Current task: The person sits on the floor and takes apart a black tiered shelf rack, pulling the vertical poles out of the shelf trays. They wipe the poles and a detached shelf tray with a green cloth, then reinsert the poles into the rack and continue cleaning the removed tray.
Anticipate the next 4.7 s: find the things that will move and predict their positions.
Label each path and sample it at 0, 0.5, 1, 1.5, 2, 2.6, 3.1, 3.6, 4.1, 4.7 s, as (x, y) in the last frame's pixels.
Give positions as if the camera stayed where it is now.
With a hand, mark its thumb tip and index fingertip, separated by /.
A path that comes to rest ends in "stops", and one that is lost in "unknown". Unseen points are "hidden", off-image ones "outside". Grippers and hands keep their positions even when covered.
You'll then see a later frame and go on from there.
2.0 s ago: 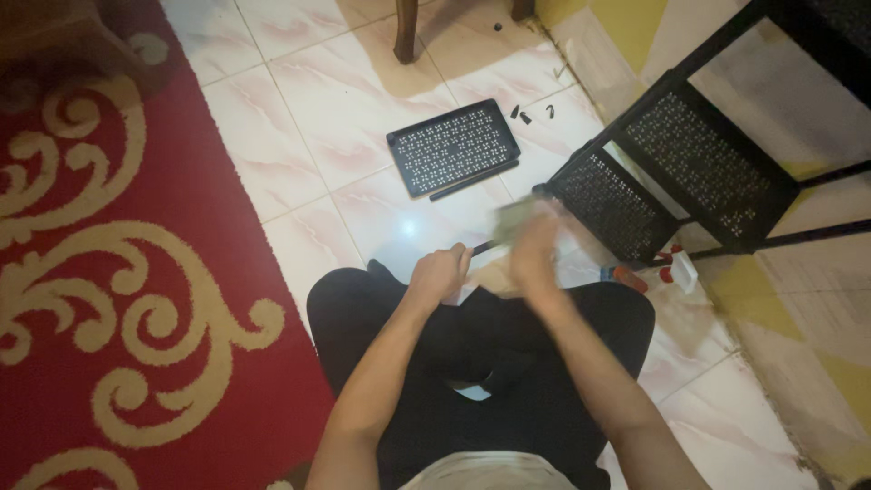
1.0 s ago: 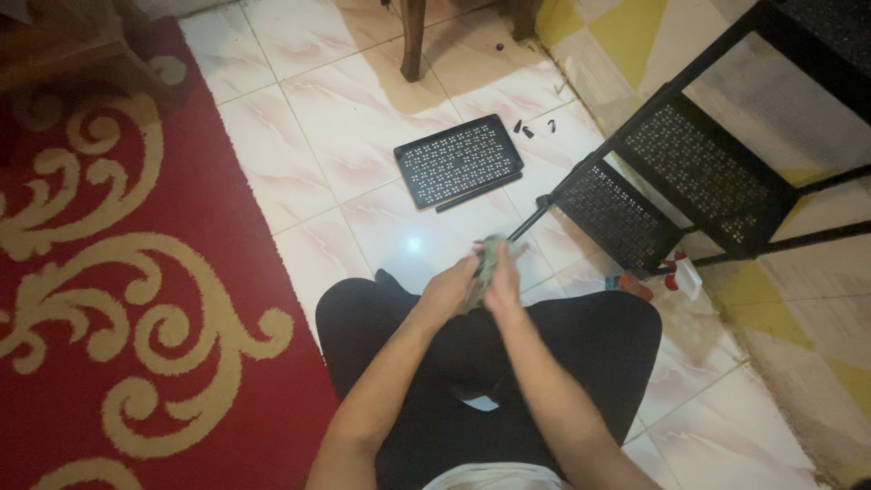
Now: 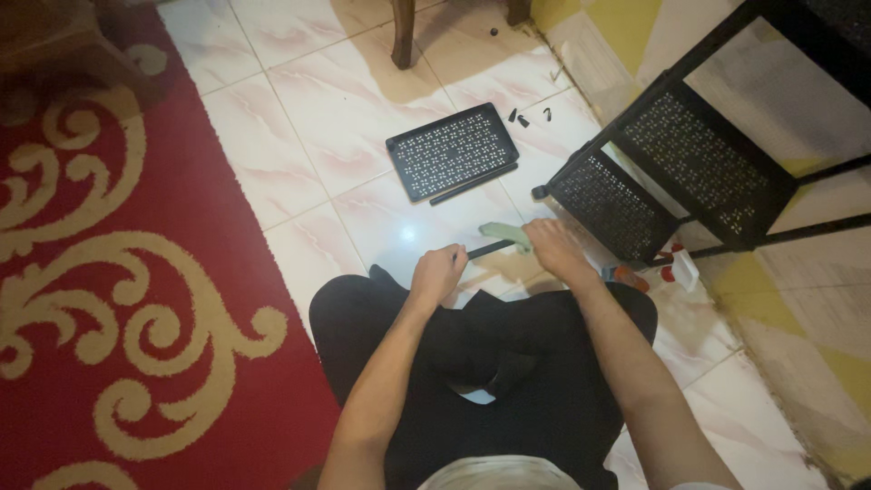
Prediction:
black rack pole: (501, 245) (501, 221) (512, 236) (516, 231) (491, 238) (464, 200) (515, 267) (495, 265) (476, 222) (514, 268)
green cloth: (508, 235) (480, 259) (491, 244) (504, 231) (483, 261) (521, 272) (563, 219) (483, 273) (556, 231) (569, 217)
left hand: (464, 247)/(460, 258) (475, 272)/(475, 251) (480, 269)/(476, 258) (482, 272)/(478, 264) (478, 266)/(467, 267) (435, 219)/(437, 218) (487, 289)/(479, 286) (455, 268)/(458, 274) (449, 248)/(446, 253) (486, 297)/(482, 300)
right hand: (532, 239)/(525, 231) (500, 253)/(489, 237) (510, 239)/(493, 234) (531, 220)/(509, 214) (494, 259)/(488, 237) (539, 270)/(526, 272) (569, 207)/(554, 216) (500, 285)/(487, 254) (540, 240)/(542, 232) (560, 221)/(546, 218)

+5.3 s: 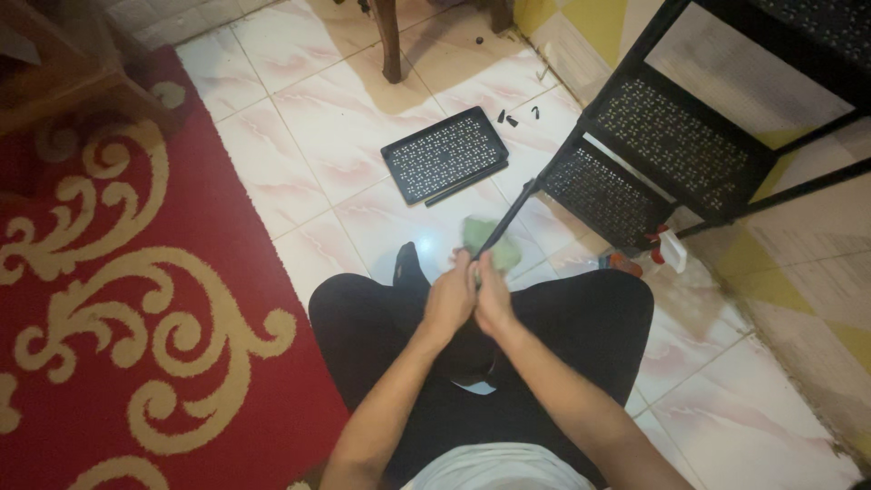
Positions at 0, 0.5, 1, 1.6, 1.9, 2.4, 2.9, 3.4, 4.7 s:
black rack pole: (499, 230) (496, 259) (507, 273) (490, 263) (500, 213) (607, 58) outside outside outside
green cloth: (490, 244) (507, 243) (545, 223) (505, 254) (553, 207) (539, 250) (538, 261) stops
left hand: (474, 266)/(466, 259) (475, 282)/(468, 282) (484, 301)/(472, 303) (470, 274)/(458, 278) (468, 221)/(455, 223) (528, 115)/(540, 122) (639, 49)/(648, 21) (674, 23)/outside outside
right hand: (499, 242)/(478, 236) (514, 231)/(496, 235) (553, 205)/(531, 210) (524, 250)/(515, 241) (567, 215)/(565, 198) (536, 267)/(545, 251) (749, 133)/(790, 91) (724, 145)/(736, 80) (714, 147)/(724, 74)

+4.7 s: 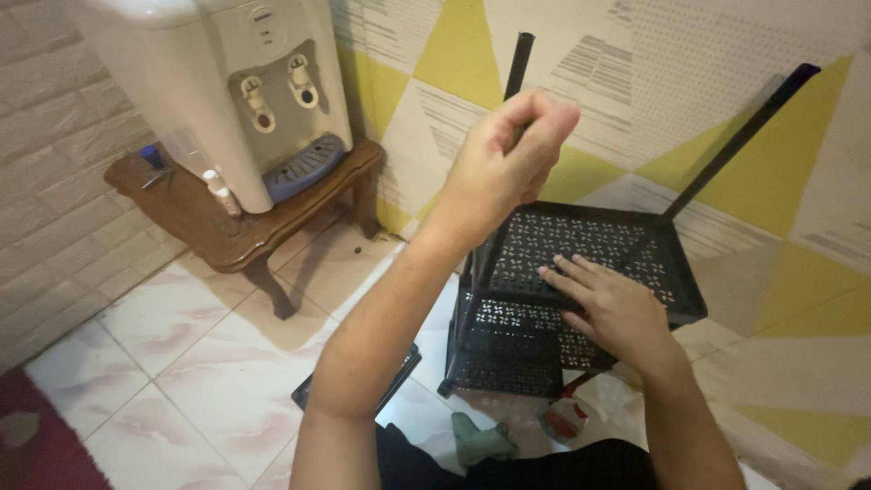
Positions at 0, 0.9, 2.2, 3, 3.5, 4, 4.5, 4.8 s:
black rack pole: (501, 204) (502, 214) (484, 212) (491, 202) (499, 198) (501, 194) (497, 198) (507, 188)
left hand: (562, 120)/(550, 153) (550, 152)/(533, 188) (511, 225)/(470, 267) (481, 165)/(476, 232) (468, 146)/(494, 210) (543, 163)/(526, 172) (506, 87)/(514, 157) (532, 169)/(523, 194)
right hand: (564, 316)/(539, 266) (562, 314)/(541, 266) (554, 308)/(533, 262) (555, 305)/(535, 258) (555, 303)/(536, 258) stops

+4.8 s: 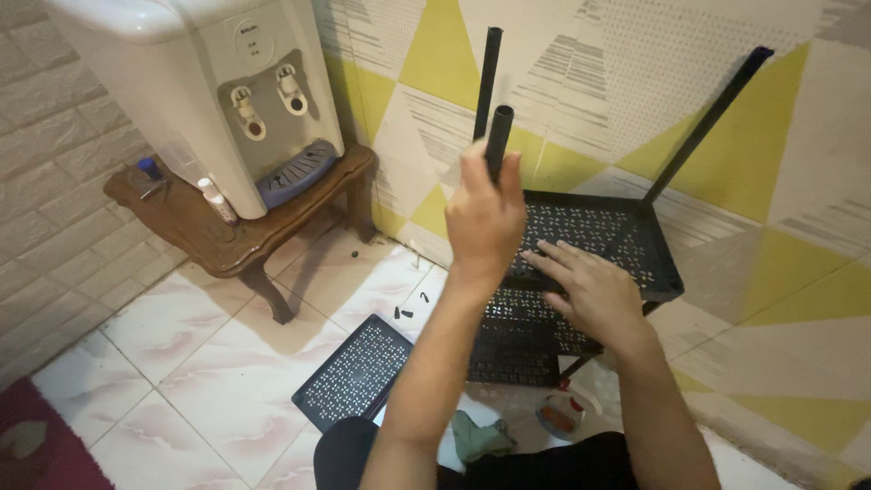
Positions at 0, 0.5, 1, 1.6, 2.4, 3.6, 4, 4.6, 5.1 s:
black rack pole: (490, 191) (477, 183) (474, 198) (472, 187) (469, 189) (482, 176) (476, 172) (474, 172) (467, 156)
left hand: (512, 171)/(507, 196) (477, 191)/(486, 217) (490, 197)/(464, 251) (458, 183)/(465, 239) (464, 145)/(474, 205) (505, 109)/(500, 109) (470, 97)/(486, 151) (466, 190)/(481, 207) (465, 233)/(465, 222)
right hand: (544, 298)/(526, 254) (543, 296)/(527, 251) (540, 301)/(521, 255) (540, 294)/(523, 250) (539, 292)/(524, 248) (536, 288)/(524, 242) (536, 290)/(523, 246) (538, 280)/(527, 234) (628, 294)/(632, 264)

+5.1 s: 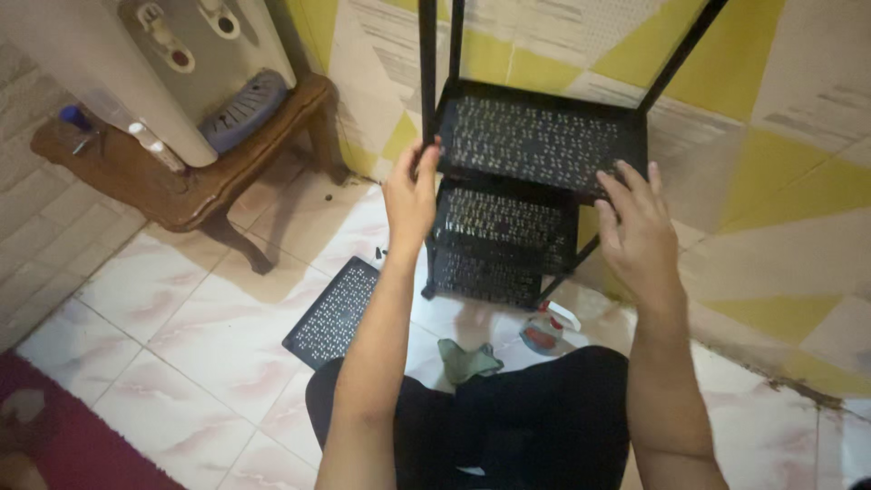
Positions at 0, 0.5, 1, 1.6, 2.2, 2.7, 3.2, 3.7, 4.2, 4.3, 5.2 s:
black rack pole: (429, 61) (438, 100) hidden hidden hidden hidden hidden hidden hidden hidden hidden
black rack pole: (371, 334) (371, 334) (371, 334) (366, 334) (381, 343) (343, 338) (364, 336) (361, 338) (370, 338) (371, 345) (391, 330)
spray bottle with white and red trigger: (547, 329) (547, 329) (547, 329) (548, 334) (507, 331) (426, 382) (439, 363) (461, 335) (446, 372) (457, 354) (553, 331)
left hand: (432, 151)/(432, 140) (431, 166)/(395, 129) (394, 339)/(379, 329) (371, 343)/(370, 338) (378, 346)/(379, 344) (366, 344)/(388, 343) (382, 347)/(402, 349) (382, 347)/(403, 349) (389, 346)/(407, 350) (392, 347)/(411, 352) (406, 336)/(424, 338)
right hand: (598, 206)/(604, 175) (604, 208)/(629, 162) (460, 326)/(447, 302) (556, 315)/(566, 283) (506, 322)/(509, 304) (396, 375)/(392, 361) (411, 347)/(410, 337) (424, 312)/(429, 305) (414, 361)/(410, 348) (425, 338)/(426, 324) (562, 319)/(571, 305)

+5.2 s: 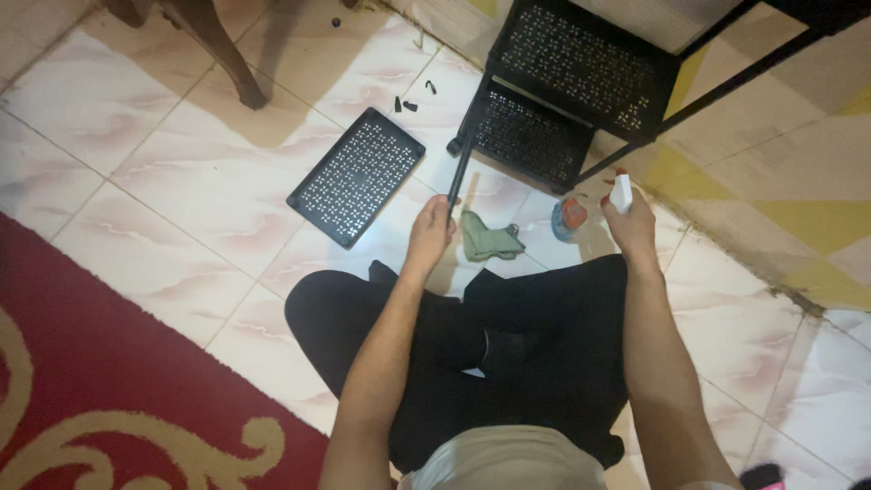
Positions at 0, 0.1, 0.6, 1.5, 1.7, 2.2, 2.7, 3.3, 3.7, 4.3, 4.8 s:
black rack pole: (459, 174) (453, 178) (440, 180) (457, 209) (445, 192) (463, 227) (463, 202) (455, 191) (472, 219) (483, 209) (468, 226)
green cloth: (489, 238) (489, 238) (489, 238) (487, 153) (494, 187) (490, 176) (425, 221) (448, 211) (502, 173) (467, 231) (468, 223)
left hand: (443, 199)/(459, 204) (438, 200)/(454, 205) (428, 216)/(443, 208) (430, 230)/(440, 233) (436, 226)/(435, 215) (455, 249)/(446, 245) (420, 228)/(436, 230) (446, 233)/(439, 220) (453, 246)/(450, 240) (453, 248)/(438, 236) (451, 253)/(443, 253)
right hand: (605, 201)/(614, 188) (608, 200)/(620, 179) (503, 244)/(502, 228) (492, 150)/(484, 144) (516, 179)/(501, 170) (496, 165)/(485, 160) (450, 244)/(433, 230) (476, 228)/(464, 217) (512, 174)/(514, 166) (467, 228)/(455, 227) (471, 214)/(453, 224)

